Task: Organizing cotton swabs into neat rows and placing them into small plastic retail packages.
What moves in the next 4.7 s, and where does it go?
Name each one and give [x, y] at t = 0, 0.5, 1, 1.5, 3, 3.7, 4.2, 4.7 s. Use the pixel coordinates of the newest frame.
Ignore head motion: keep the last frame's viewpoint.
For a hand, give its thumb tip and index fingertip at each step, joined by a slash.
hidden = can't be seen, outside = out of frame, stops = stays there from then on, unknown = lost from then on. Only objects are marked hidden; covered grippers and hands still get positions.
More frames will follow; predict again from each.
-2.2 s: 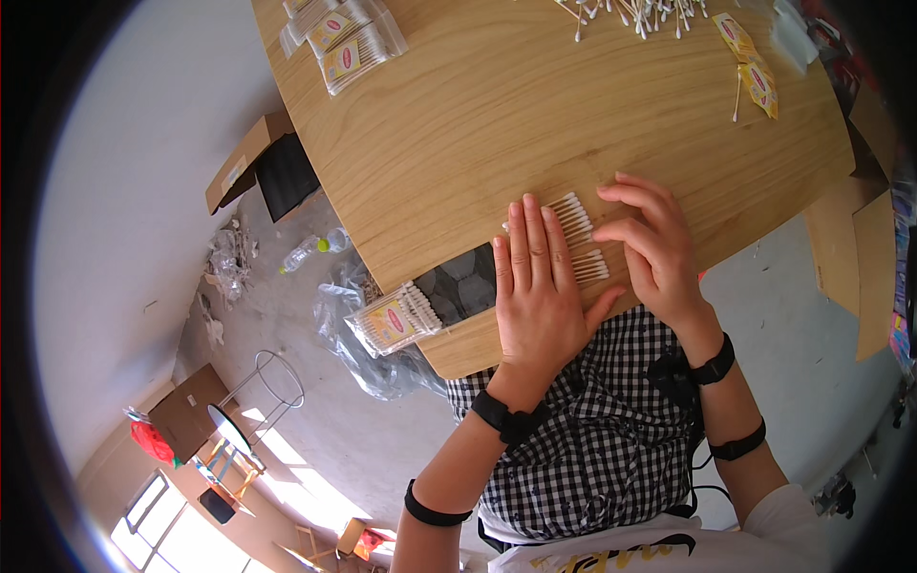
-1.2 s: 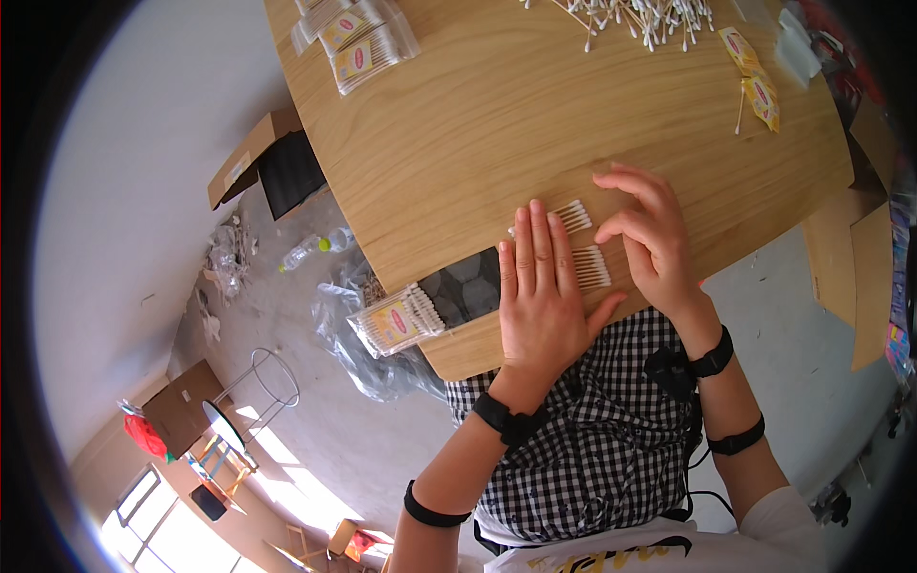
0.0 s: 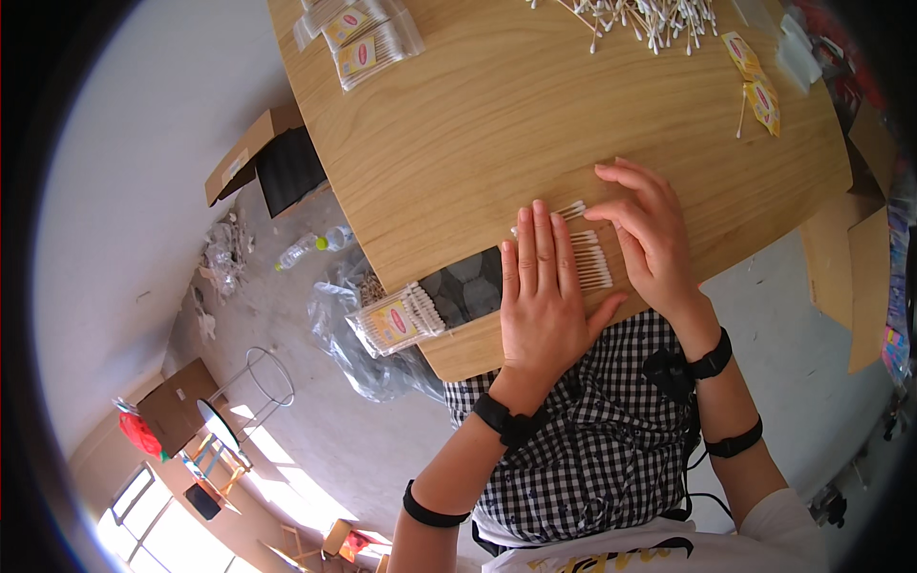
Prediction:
row of cotton swabs: [579, 255] [585, 261] [583, 263] [581, 268] [580, 267] [563, 268] stops
single cotton swab: hidden [567, 182] [605, 167] stops
single cotton swab: hidden [570, 188] [607, 176] [607, 176] [607, 176] hidden hidden hidden
left hand: [622, 293]/[551, 217] [622, 299]/[552, 220] [624, 315]/[552, 233] [620, 313]/[551, 231] [619, 310]/[554, 232] [581, 295]/[543, 235] [508, 302]/[491, 212] [516, 325]/[492, 231]
right hand: [619, 219]/[602, 220] [606, 179]/[611, 178] [606, 234]/[613, 236] [648, 241]/[655, 239] [734, 287]/[740, 284] [678, 283]/[683, 264] [619, 256]/[590, 192] [620, 266]/[594, 202]

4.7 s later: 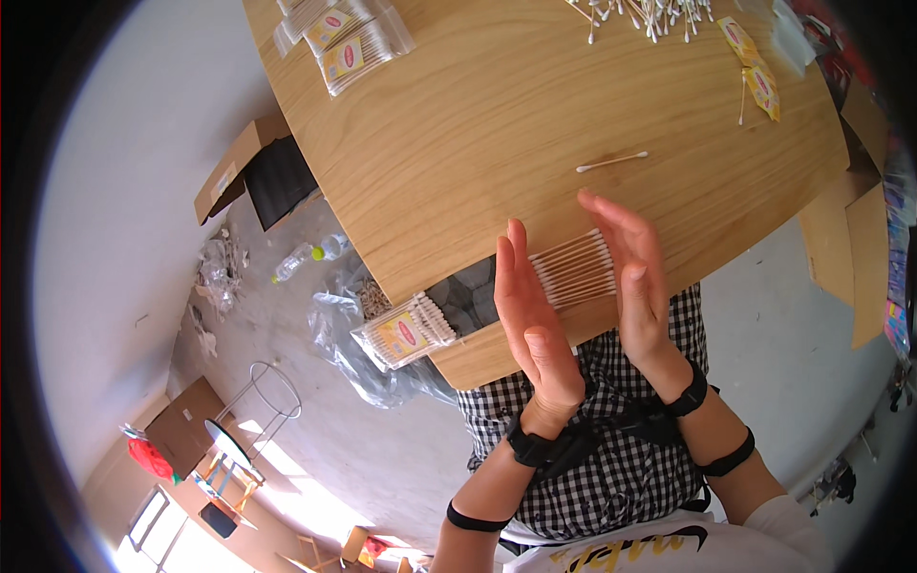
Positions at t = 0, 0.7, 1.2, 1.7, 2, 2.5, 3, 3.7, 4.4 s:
row of cotton swabs: [572, 271] [559, 274] [537, 268] [550, 260] [550, 260] [542, 260] stops
single cotton swab: [612, 162] [612, 162] [612, 162] [612, 162] [612, 162] [612, 162] [612, 162] [535, 223] [529, 239]
single cotton swab: hidden hidden hidden [556, 282] [558, 277] [635, 330] [729, 308] hidden hidden
left hand: [534, 335]/[499, 234] [574, 348]/[567, 341] [578, 339]/[568, 326] [600, 362]/[572, 303] [595, 364]/[571, 304] [572, 347]/[551, 289] [579, 175]/[581, 158] [436, 290]/[432, 214] [485, 316]/[467, 226]
right hand: [635, 265]/[602, 198] [560, 222]/[542, 167] [541, 214]/[511, 169] [576, 267]/[581, 264] [580, 272]/[587, 262] [642, 339]/[619, 280] [735, 316]/[735, 286] [654, 199]/[607, 162] [616, 242]/[565, 174]

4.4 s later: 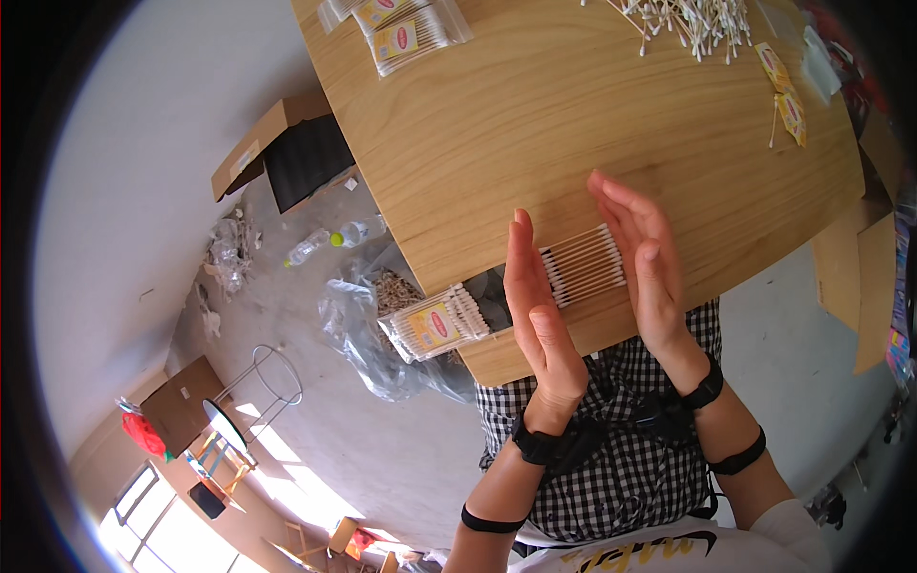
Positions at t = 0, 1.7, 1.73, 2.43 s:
row of cotton swabs: [582, 265] [560, 274] stops
left hand: [531, 309]/[510, 221] [518, 358]/[484, 263] [511, 356]/[477, 264] [391, 321]/[351, 284]
right hand: [659, 248]/[609, 178] [549, 223]/[543, 167] [549, 222]/[544, 166] [552, 212]/[538, 162]

